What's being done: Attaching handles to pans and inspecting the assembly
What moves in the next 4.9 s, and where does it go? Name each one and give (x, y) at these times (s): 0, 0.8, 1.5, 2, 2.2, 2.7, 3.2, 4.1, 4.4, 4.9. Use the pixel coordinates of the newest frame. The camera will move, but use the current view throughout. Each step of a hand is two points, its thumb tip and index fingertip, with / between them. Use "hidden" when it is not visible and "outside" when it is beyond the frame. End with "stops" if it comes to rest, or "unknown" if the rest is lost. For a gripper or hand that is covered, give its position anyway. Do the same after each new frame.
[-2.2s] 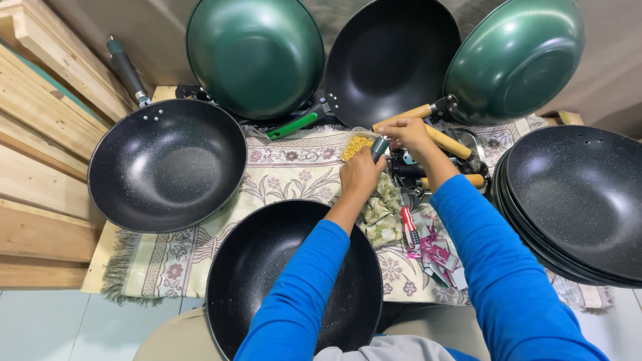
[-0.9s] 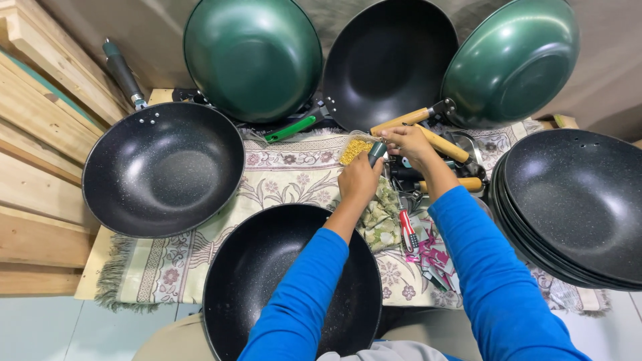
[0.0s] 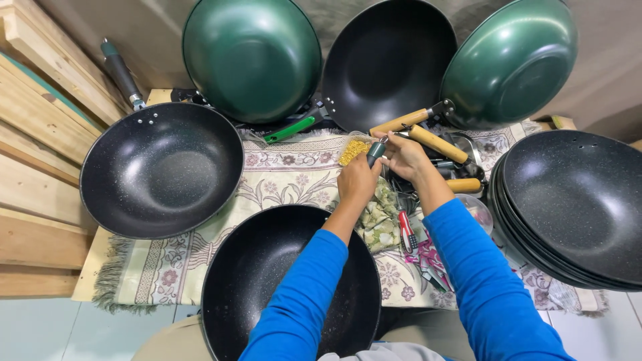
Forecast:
right hand: (386, 130)/(374, 131) (384, 129)/(380, 135) (387, 128)/(380, 141) (392, 128)/(373, 132) (392, 128)/(375, 134) (378, 130)/(383, 145) (389, 130)/(372, 131) (394, 133)/(377, 138) (398, 134)/(380, 139) (380, 131)/(388, 144)

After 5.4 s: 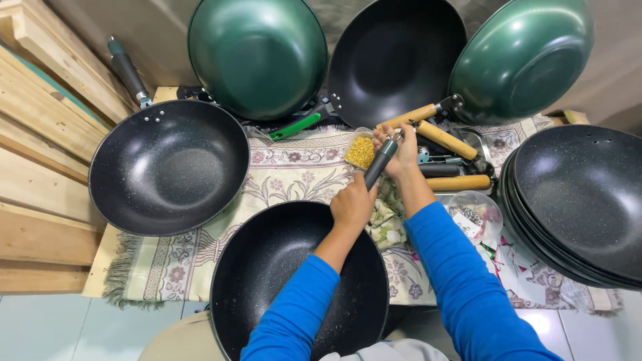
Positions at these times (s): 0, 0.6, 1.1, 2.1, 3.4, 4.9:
black speckled wok with grey-green handle: (299, 286) (300, 286) (300, 286) (299, 286) (299, 279) (301, 262)
metal hanging ring screw: (397, 136) (397, 134) (396, 135) (394, 134) (410, 141) (436, 149)
left hand: (377, 187)/(361, 185) (378, 184)/(361, 186) (378, 186)/(361, 187) (376, 185)/(359, 187) (388, 189)/(369, 189) (353, 161)/(349, 159)
right hand: (401, 121)/(383, 126) (407, 124)/(387, 129) (396, 120)/(392, 136) (382, 123)/(386, 135) (403, 141)/(413, 149) (361, 154)/(364, 156)

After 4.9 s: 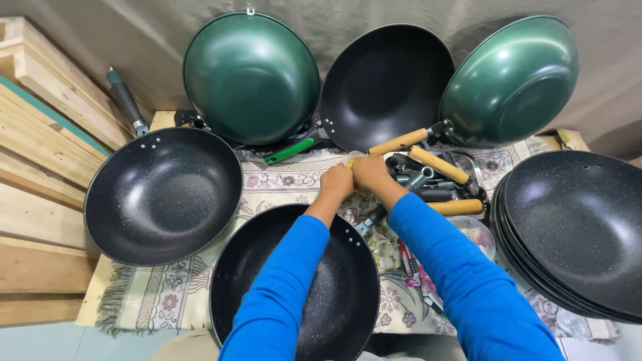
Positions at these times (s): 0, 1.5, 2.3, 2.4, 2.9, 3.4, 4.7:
small gold tag pin: hidden (368, 155) (425, 187) (431, 190) (420, 223) (415, 220) (361, 196)
left hand: (349, 179)/(345, 177) (352, 159)/(352, 162) (420, 178)/(423, 184) (416, 174)/(418, 180) (421, 220)/(412, 220) (413, 221)/(407, 222) (363, 207)/(359, 206)
right hand: (357, 171)/(360, 173) (375, 153)/(378, 156) (436, 183)/(438, 179) (438, 184)/(442, 178) (409, 238)/(406, 237) (417, 225)/(417, 228) (363, 197)/(359, 181)

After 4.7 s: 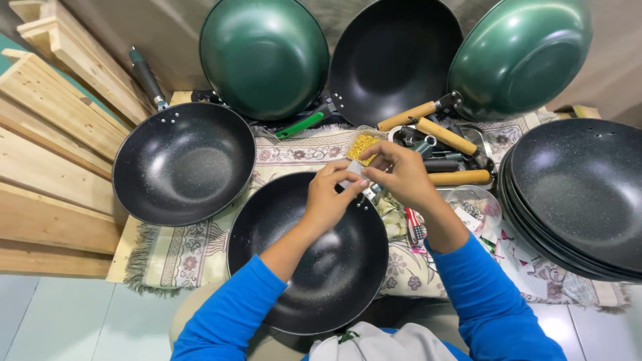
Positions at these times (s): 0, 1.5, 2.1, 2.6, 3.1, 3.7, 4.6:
small pink and white tag: (354, 170) (336, 167) (335, 164) (339, 167) (343, 180) (351, 178) (353, 176)
small gold tag pin: (364, 171) (348, 174) (349, 166) (352, 157) (347, 163) (345, 161) (342, 160)
left hand: (366, 182)/(363, 181) (344, 173)/(341, 176) (339, 169)/(338, 170) (343, 181)/(340, 163) (342, 173)/(347, 169) (351, 179)/(353, 158) (348, 178)/(354, 159)
right hand: (366, 172)/(363, 156) (353, 183)/(354, 172) (359, 167)/(357, 161) (360, 157)/(357, 152) (349, 159)/(348, 154) (349, 160)/(349, 151) (346, 156)/(344, 152)

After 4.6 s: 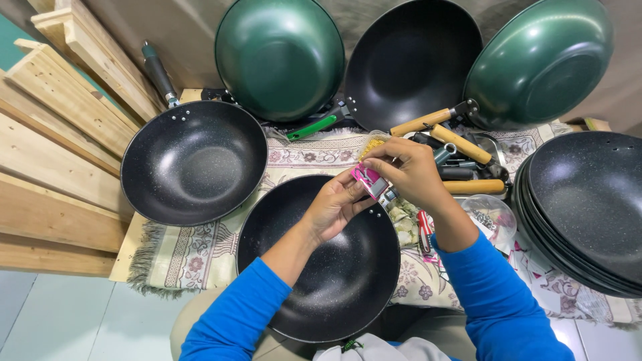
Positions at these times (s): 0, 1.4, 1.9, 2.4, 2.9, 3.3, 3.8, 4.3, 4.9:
small pink and white tag: (370, 180) (358, 173) (356, 167) (355, 169) (354, 178) (350, 187) (361, 181) (369, 188) (398, 183)
small gold tag pin: (361, 163) (363, 167) (365, 169) (359, 172) (357, 176) (358, 176) (367, 175) (379, 181) (400, 175)
left hand: (364, 182)/(370, 163) (363, 181)/(352, 155) (353, 173)/(349, 152) (354, 171)/(351, 170) (355, 174)/(349, 176) (349, 176)/(342, 178) (344, 171)/(338, 171) (352, 181)/(347, 181) (388, 182)/(385, 178)
right hand: (365, 160)/(364, 156) (365, 168)/(364, 170) (367, 170)/(368, 165) (359, 173)/(360, 170) (359, 178)/(359, 174) (367, 183)/(365, 174) (374, 180)/(373, 171) (386, 185)/(387, 176) (406, 180)/(408, 169)

